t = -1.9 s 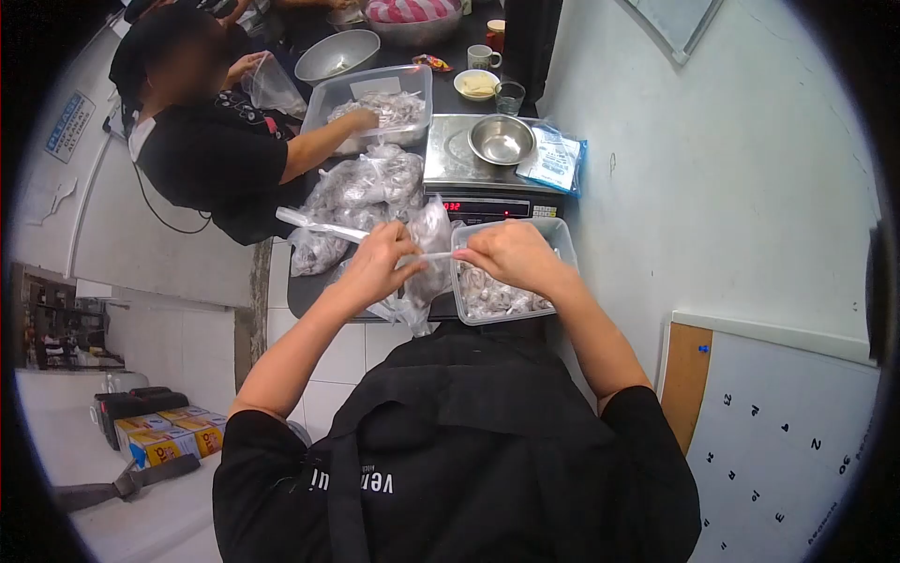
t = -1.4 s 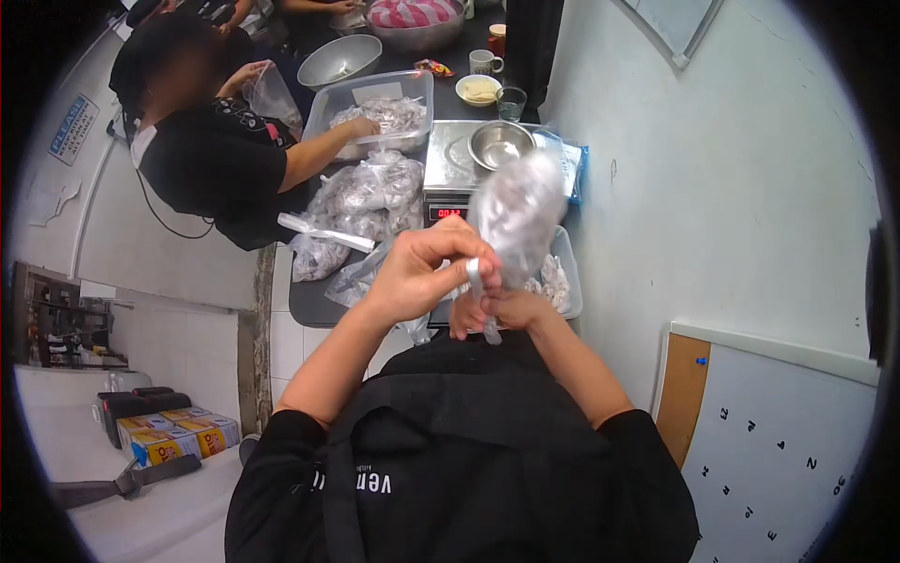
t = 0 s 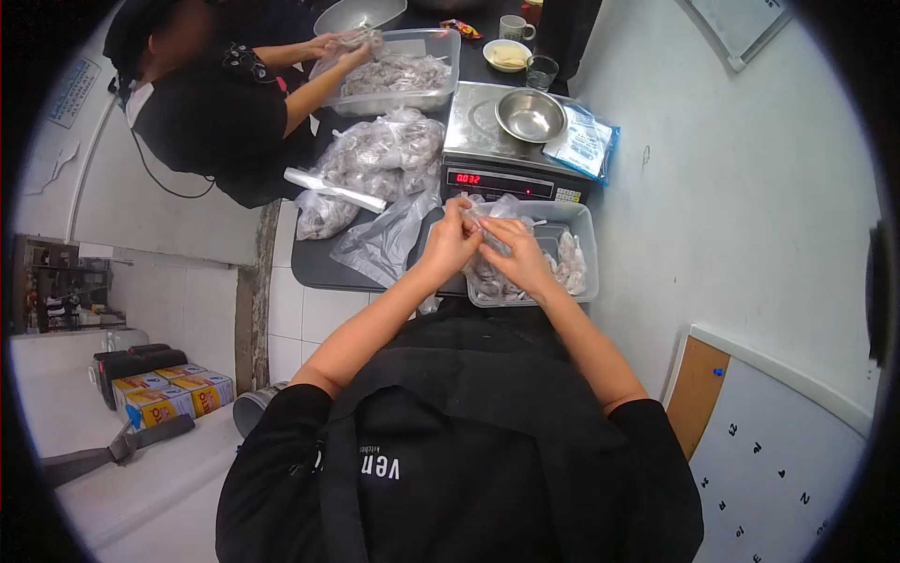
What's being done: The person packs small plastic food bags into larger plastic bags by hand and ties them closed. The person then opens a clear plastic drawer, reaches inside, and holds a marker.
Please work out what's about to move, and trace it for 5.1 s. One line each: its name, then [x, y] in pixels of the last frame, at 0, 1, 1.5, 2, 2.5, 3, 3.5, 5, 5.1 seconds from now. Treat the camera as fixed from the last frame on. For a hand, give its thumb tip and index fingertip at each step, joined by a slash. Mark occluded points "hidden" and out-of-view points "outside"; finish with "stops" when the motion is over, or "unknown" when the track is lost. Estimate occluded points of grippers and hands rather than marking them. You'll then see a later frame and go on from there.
clear plastic bag of food packets: [495, 225] [461, 220] [365, 106] [396, 111] stops
clear plastic bag: hidden [427, 241] [427, 241] [427, 241] [431, 216] [452, 207] [473, 182] [503, 198] [508, 194]
left hand: [481, 233]/[467, 208] [461, 245]/[450, 232] [405, 259]/[386, 231] [414, 250]/[415, 242] [380, 208]/[416, 214] [414, 212]/[415, 213] [413, 214]/[406, 214] [456, 177]/[459, 176] [457, 176]/[462, 175]
right hand: [483, 254]/[483, 223] [472, 242]/[469, 232] [388, 107]/[375, 104] [443, 250]/[443, 248] [447, 199]/[441, 201] [491, 165]/[485, 167] [532, 164]/[520, 155] [539, 180]/[531, 173] [545, 176]/[538, 170]

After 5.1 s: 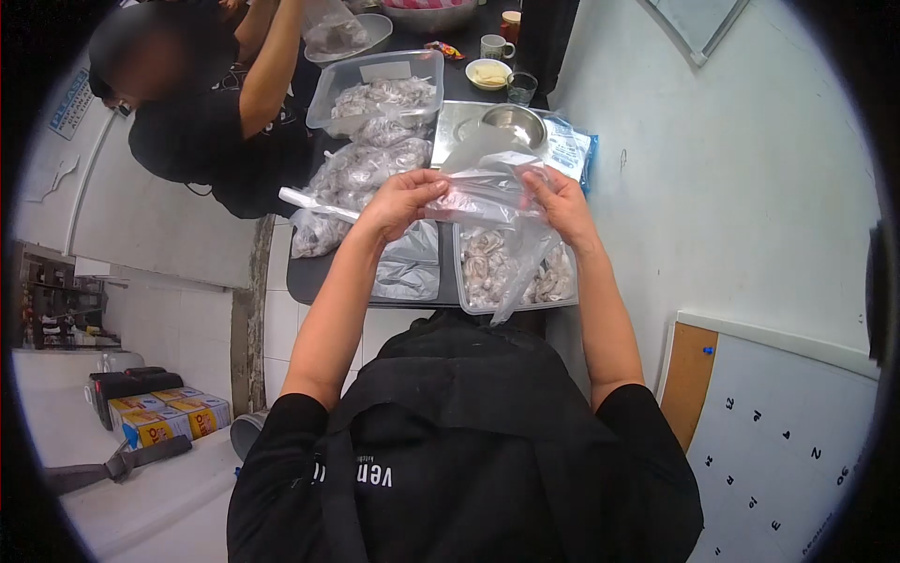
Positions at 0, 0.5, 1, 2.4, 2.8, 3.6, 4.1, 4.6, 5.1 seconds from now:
clear plastic bag: [489, 194] [480, 187] [464, 187] [477, 216] [433, 223] [477, 223] [464, 233] [435, 216] [435, 204]
left hand: [443, 184]/[447, 183] [431, 209]/[468, 216] [365, 191]/[414, 180] [427, 226]/[432, 219] [375, 207]/[379, 201] [416, 234]/[423, 227] [423, 239]/[413, 215] [407, 239]/[383, 217] [405, 227]/[384, 210]
right hand: [525, 179]/[518, 176] [545, 137]/[540, 134] [553, 162]/[543, 161] [527, 198]/[522, 198] [483, 236]/[486, 213] [531, 210]/[524, 198] [569, 417]/[547, 409] [537, 207]/[536, 200] [541, 236]/[540, 236]

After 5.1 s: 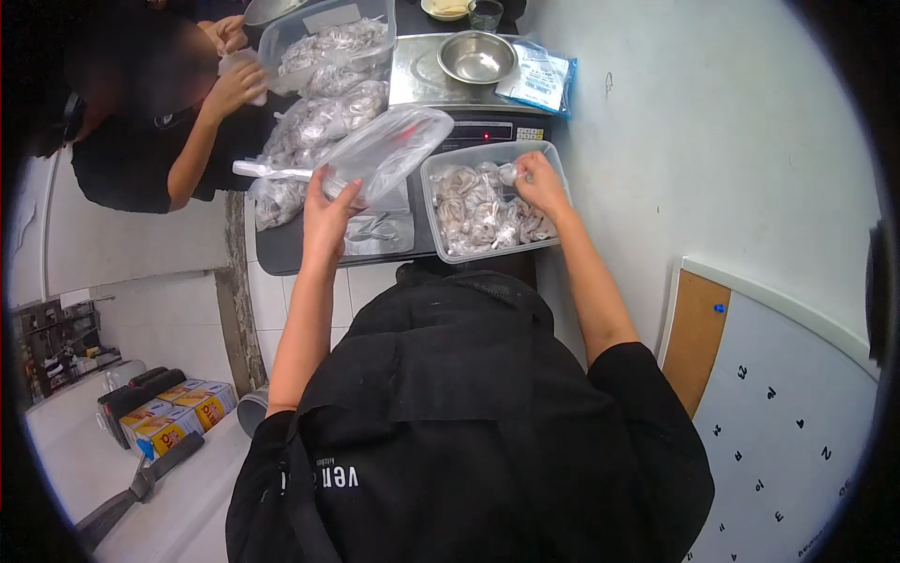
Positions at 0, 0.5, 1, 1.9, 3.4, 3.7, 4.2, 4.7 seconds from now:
clear plastic bag: [385, 152] [408, 175] [445, 180] [404, 187] [404, 198] [406, 192] [409, 189] [399, 200]
handful of small food packets: [509, 177] [497, 194] [507, 203] [399, 198] [405, 203] [402, 200] [405, 199] hidden
handful of small food packets: hidden hidden hidden hidden [481, 191] [507, 180] [534, 170] [417, 173]
left hand: [359, 183]/[335, 166] [383, 199]/[355, 176] [414, 216]/[384, 168] [373, 219]/[351, 165] [387, 222]/[359, 172] [388, 215]/[359, 165] [394, 215]/[368, 162] [394, 220]/[364, 166]
right hand: [521, 171]/[519, 170] [497, 179]/[501, 183] [521, 185]/[512, 185] [472, 185]/[472, 171] [485, 191]/[493, 183] [515, 171]/[520, 170] [553, 147]/[546, 151] [443, 135]/[422, 144]

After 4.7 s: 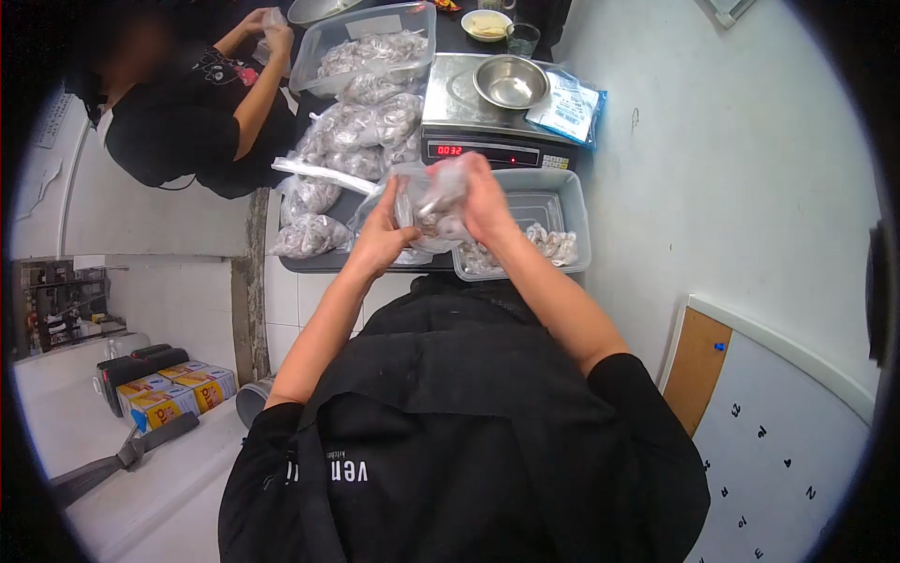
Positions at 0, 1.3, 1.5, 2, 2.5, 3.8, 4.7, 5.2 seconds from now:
clear plastic bag: [425, 214] [395, 236] [398, 236] [400, 232] [401, 237] [398, 235] [425, 210] [445, 242]
handful of small food packets: hidden [478, 209] [475, 210] [482, 218] [408, 236] hidden hidden hidden
left hand: [418, 233]/[395, 178] [376, 256]/[346, 221] [378, 252]/[349, 215] [380, 246]/[355, 210] [375, 250]/[358, 207] [366, 245]/[357, 207] [342, 207]/[353, 173] [423, 223]/[426, 202]
right hand: [473, 157]/[452, 163] [476, 198]/[485, 196] [485, 201]/[490, 196] [488, 213]/[496, 205] [405, 214]/[409, 211] [414, 216]/[418, 217] [501, 168]/[494, 159] [412, 206]/[412, 166]

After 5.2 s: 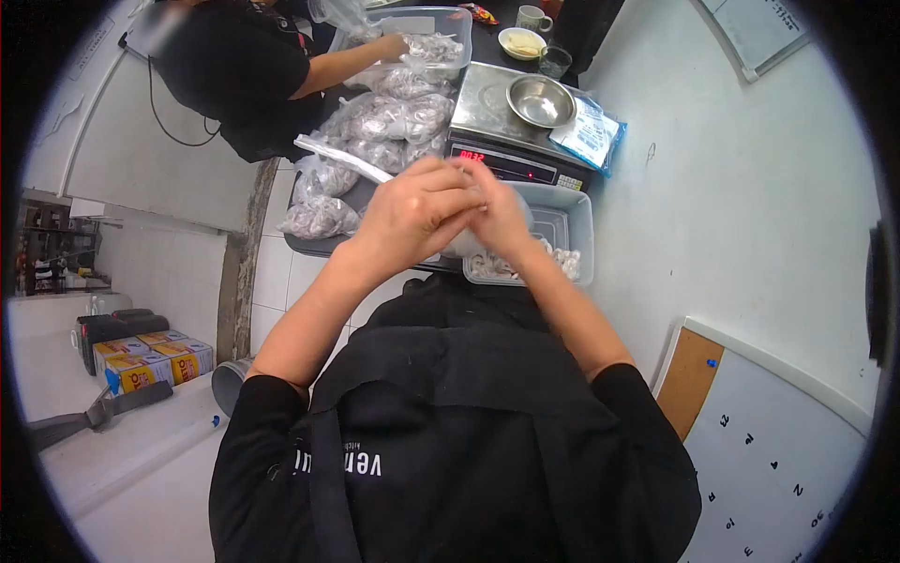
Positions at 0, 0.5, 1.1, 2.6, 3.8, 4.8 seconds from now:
clear plastic bag: [481, 232] [462, 246] [505, 283] [471, 269] [486, 267] [493, 220]
left hand: [466, 210]/[474, 190] [485, 255]/[487, 205] [514, 305]/[526, 266] [511, 224]/[507, 229] [494, 221]/[501, 222] [490, 212]/[476, 189]
right hand: [452, 195]/[458, 157] [397, 182]/[415, 154] [473, 143]/[456, 152] [475, 277]/[483, 188] [528, 202]/[529, 212] [490, 232]/[488, 203]

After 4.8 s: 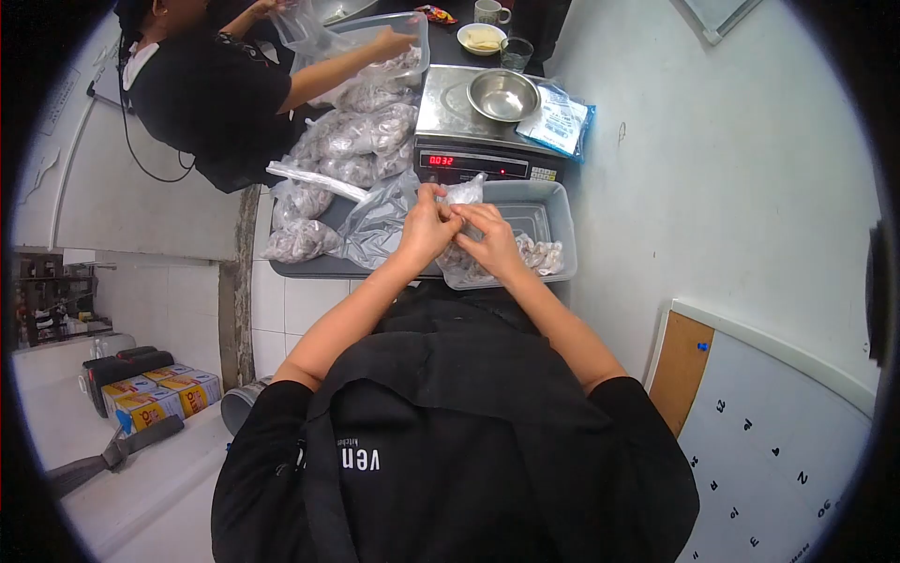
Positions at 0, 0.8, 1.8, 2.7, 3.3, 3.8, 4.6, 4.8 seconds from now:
clear plastic bag: [461, 225] [435, 237] [388, 169] stops
clear plastic bag: [377, 222] [377, 222] [362, 223] [440, 188] [439, 199] [445, 206] [423, 213] [426, 208]
left hand: [459, 217]/[442, 196] [420, 243]/[409, 228] [352, 205]/[349, 197] [371, 242]/[388, 237] [377, 217]/[374, 216] [417, 223]/[419, 220] [384, 204]/[382, 190] [393, 209]/[387, 191]
right hand: [461, 237]/[455, 209] [440, 252]/[433, 238] [380, 203]/[376, 193] [519, 132]/[506, 127] [484, 191]/[508, 172] [491, 184]/[477, 186] [485, 246]/[490, 222] [495, 262]/[494, 238]

